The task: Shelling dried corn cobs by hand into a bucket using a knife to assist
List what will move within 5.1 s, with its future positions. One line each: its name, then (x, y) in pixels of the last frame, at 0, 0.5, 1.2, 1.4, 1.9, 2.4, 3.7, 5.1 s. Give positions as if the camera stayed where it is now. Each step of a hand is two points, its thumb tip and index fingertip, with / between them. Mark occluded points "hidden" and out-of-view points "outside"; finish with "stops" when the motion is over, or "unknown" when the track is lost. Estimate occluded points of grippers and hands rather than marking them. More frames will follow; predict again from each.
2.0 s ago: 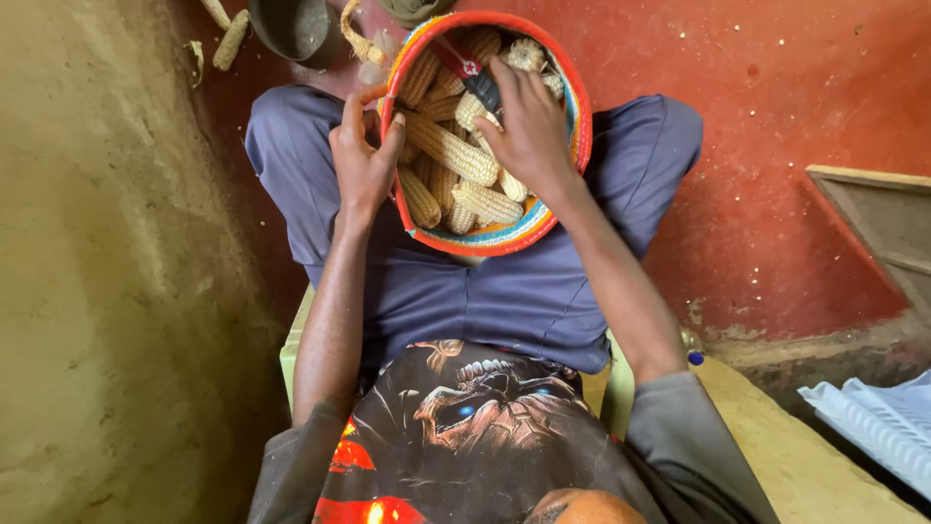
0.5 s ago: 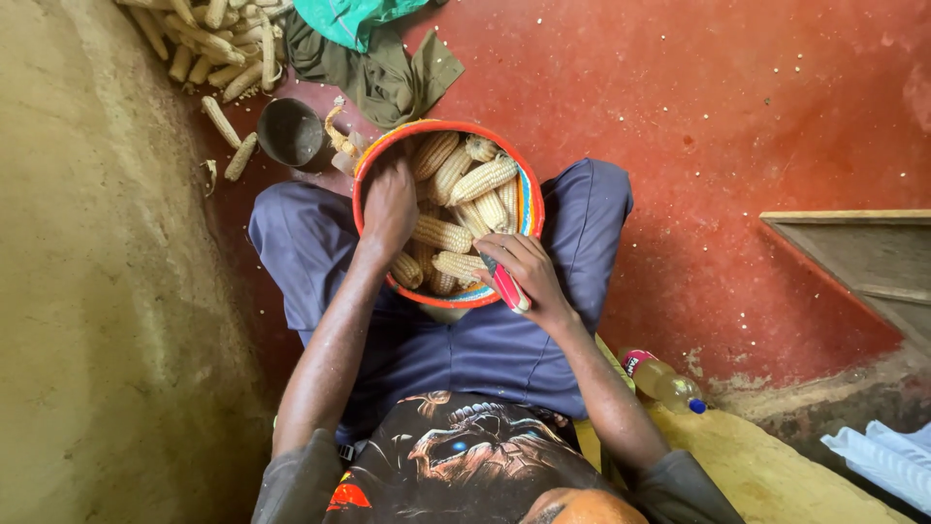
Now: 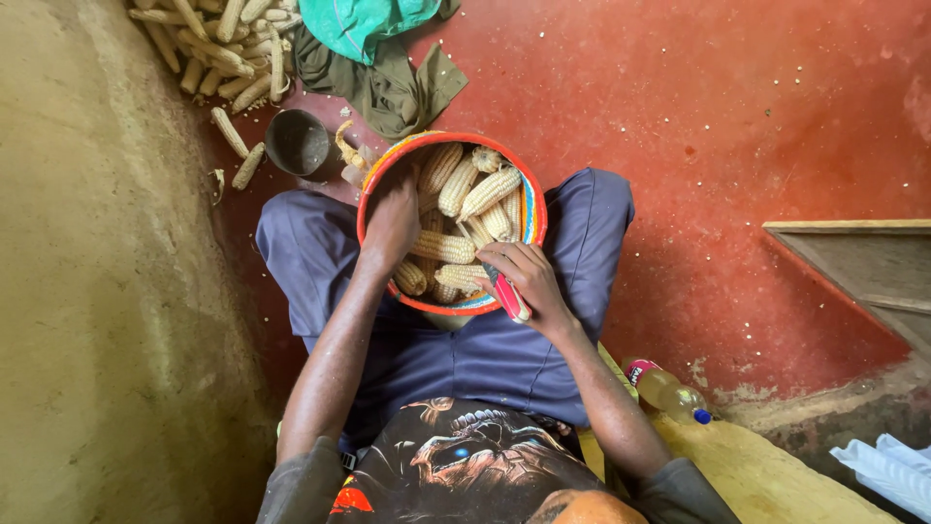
red-handled knife: (496, 278) (496, 277) (495, 279) (495, 279) (497, 284) (488, 291) (470, 302) (477, 305)
pale dried corn cob: hidden hidden hidden hidden (429, 207) (423, 230) (415, 261) (415, 219)
left hand: (405, 212)/(411, 190) (409, 215)/(412, 201) (414, 217)/(415, 196) (414, 215)/(416, 193) (441, 228)/(425, 175) (425, 215)/(424, 199) (436, 259)/(431, 228) (392, 197)/(434, 200)
right hand: (476, 280)/(475, 256) (478, 277)/(476, 256) (478, 277)/(476, 258) (477, 278)/(476, 259) (474, 294)/(476, 251) (485, 303)/(488, 278) (479, 341)/(485, 288) (471, 321)/(468, 308)

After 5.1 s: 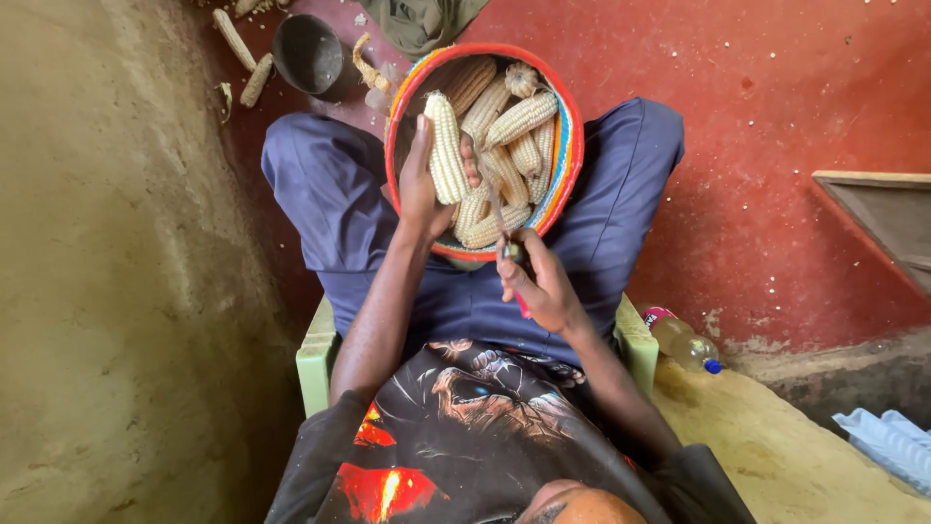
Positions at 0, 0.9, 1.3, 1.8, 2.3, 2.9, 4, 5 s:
red-handled knife: (508, 247) (481, 236) (479, 239) (495, 263) (492, 265) (503, 259) stops
left hand: (421, 122)/(467, 127) (419, 120)/(436, 105) (411, 120)/(431, 106) (449, 126)/(447, 122) (452, 129)/(426, 126) (415, 120)/(440, 125) (440, 135)/(431, 120) (423, 136)/(449, 134)
right hand: (501, 265)/(497, 250) (496, 270)/(474, 218) (484, 268)/(462, 209) (484, 260)/(475, 214) (478, 258)/(480, 212) (500, 268)/(490, 217) (506, 264)/(493, 194) (496, 268)/(481, 214)

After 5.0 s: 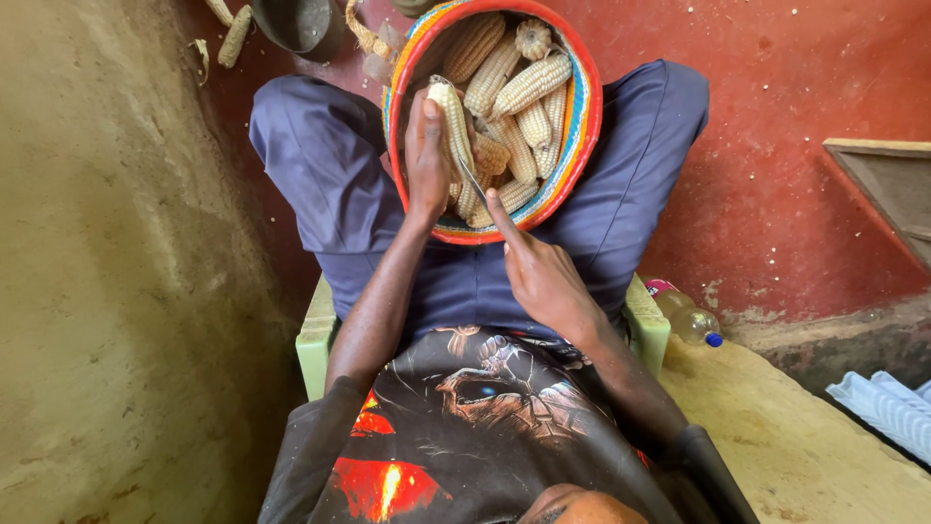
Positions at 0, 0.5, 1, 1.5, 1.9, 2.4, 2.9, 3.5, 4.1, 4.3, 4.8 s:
red-handled knife: (511, 242) (499, 236) (496, 245) (513, 251) (494, 240) (508, 240) (511, 244) (490, 231) (508, 231) (504, 233) (489, 231)
left hand: (429, 105)/(457, 102) (422, 102)/(426, 83) (440, 104)/(425, 87) (466, 101)/(466, 118) (451, 102)/(446, 102) (444, 99)/(450, 84) (437, 106)/(453, 126) (430, 109)/(443, 118) (434, 106)/(452, 106) (429, 104)/(451, 129) (430, 113)/(445, 129)
right hand: (507, 250)/(492, 193) (494, 246)/(477, 176) (487, 243)/(477, 174) (507, 256)/(489, 188) (486, 247)/(484, 181) (491, 237)/(495, 179) (504, 243)/(494, 186) (493, 246)/(475, 172) (499, 228)/(490, 169) (493, 230)/(484, 170) (492, 242)/(475, 165)

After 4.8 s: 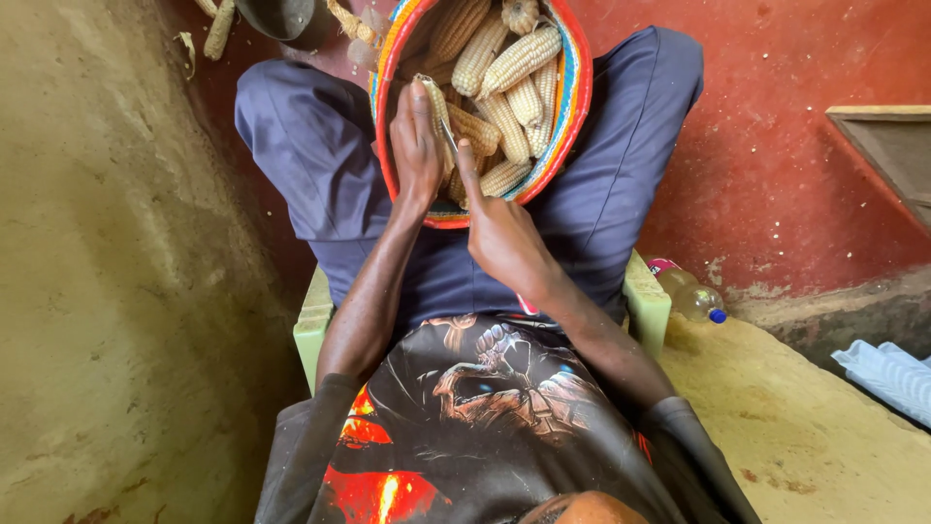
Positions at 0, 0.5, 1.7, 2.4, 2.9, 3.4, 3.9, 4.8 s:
red-handled knife: (482, 211) (487, 204) (491, 214) (505, 223) (497, 215) (516, 211) (513, 215) (501, 212)
pale dried corn cob: (436, 124) (435, 127) (452, 139) (445, 143) (442, 143) (449, 146) stops
left hand: (416, 90)/(433, 108) (416, 83)/(424, 116) (438, 96)/(443, 125) (434, 99)/(444, 130) (429, 98)/(436, 125) (442, 102)/(443, 133) (437, 101)/(453, 130) (446, 110)/(443, 137)
right hand: (485, 222)/(463, 143) (478, 202)/(472, 137) (482, 216)/(478, 148) (493, 222)/(475, 154) (480, 208)/(470, 146) (508, 206)/(488, 146) (494, 207)/(482, 151) (486, 208)/(485, 149)

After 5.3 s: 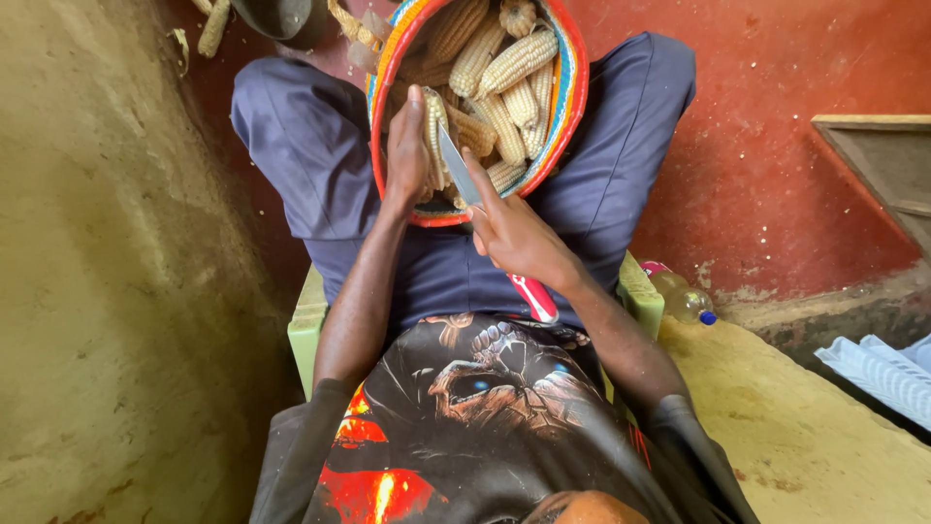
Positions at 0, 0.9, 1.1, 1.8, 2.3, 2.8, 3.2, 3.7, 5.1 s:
red-handled knife: (490, 221) (496, 219) (494, 214) (496, 223) (498, 224) (492, 202) (496, 196) (483, 203) (496, 204)
left hand: (415, 93)/(428, 123) (428, 100)/(428, 134) (422, 98)/(427, 131) (425, 101)/(425, 132) (431, 108)/(433, 133) (430, 102)/(433, 131) (419, 92)/(450, 98) (420, 98)/(433, 117) (420, 100)/(433, 115)
right hand: (471, 213)/(459, 151) (472, 205)/(465, 153) (472, 201)/(465, 145) (475, 211)/(467, 151) (476, 212)/(467, 158) (472, 193)/(474, 139) (483, 202)/(485, 133) (478, 211)/(466, 142) (483, 212)/(464, 139)

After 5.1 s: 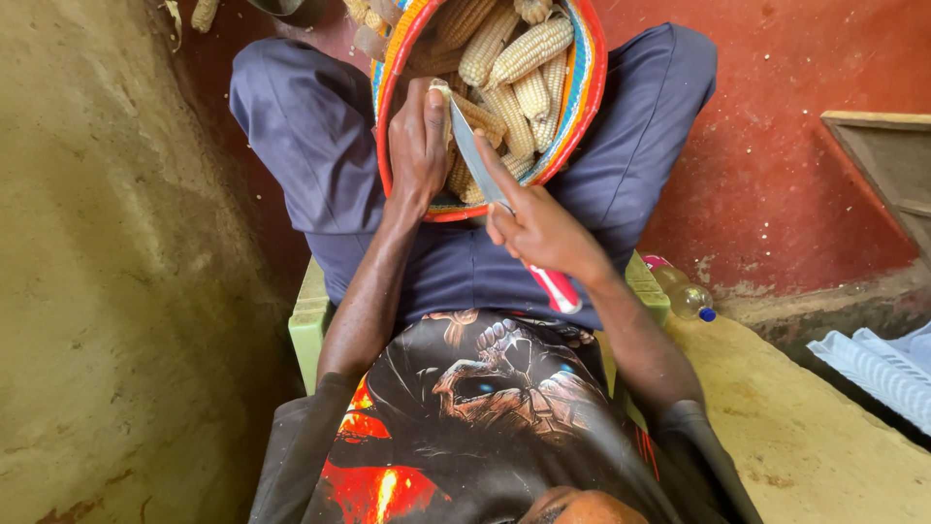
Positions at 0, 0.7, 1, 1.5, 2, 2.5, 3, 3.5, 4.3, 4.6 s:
red-handled knife: (506, 205) (486, 201) (498, 205) (509, 190) (490, 217) (481, 214) (478, 203) (506, 215) (482, 219) (494, 218)
left hand: (431, 94)/(442, 109) (435, 95)/(441, 112) (437, 98)/(441, 113) (447, 97)/(451, 117) (415, 85)/(446, 100) (419, 88)/(432, 109) (428, 91)/(431, 126) (436, 86)/(446, 106) (402, 78)/(438, 120) (416, 80)/(443, 114)
right hand: (493, 213)/(475, 136) (478, 208)/(469, 134) (487, 213)/(472, 132) (509, 205)/(489, 132) (489, 223)/(472, 155) (481, 221)/(462, 149) (489, 215)/(461, 141) (483, 213)/(476, 141) (484, 227)/(460, 161) (501, 229)/(467, 169)

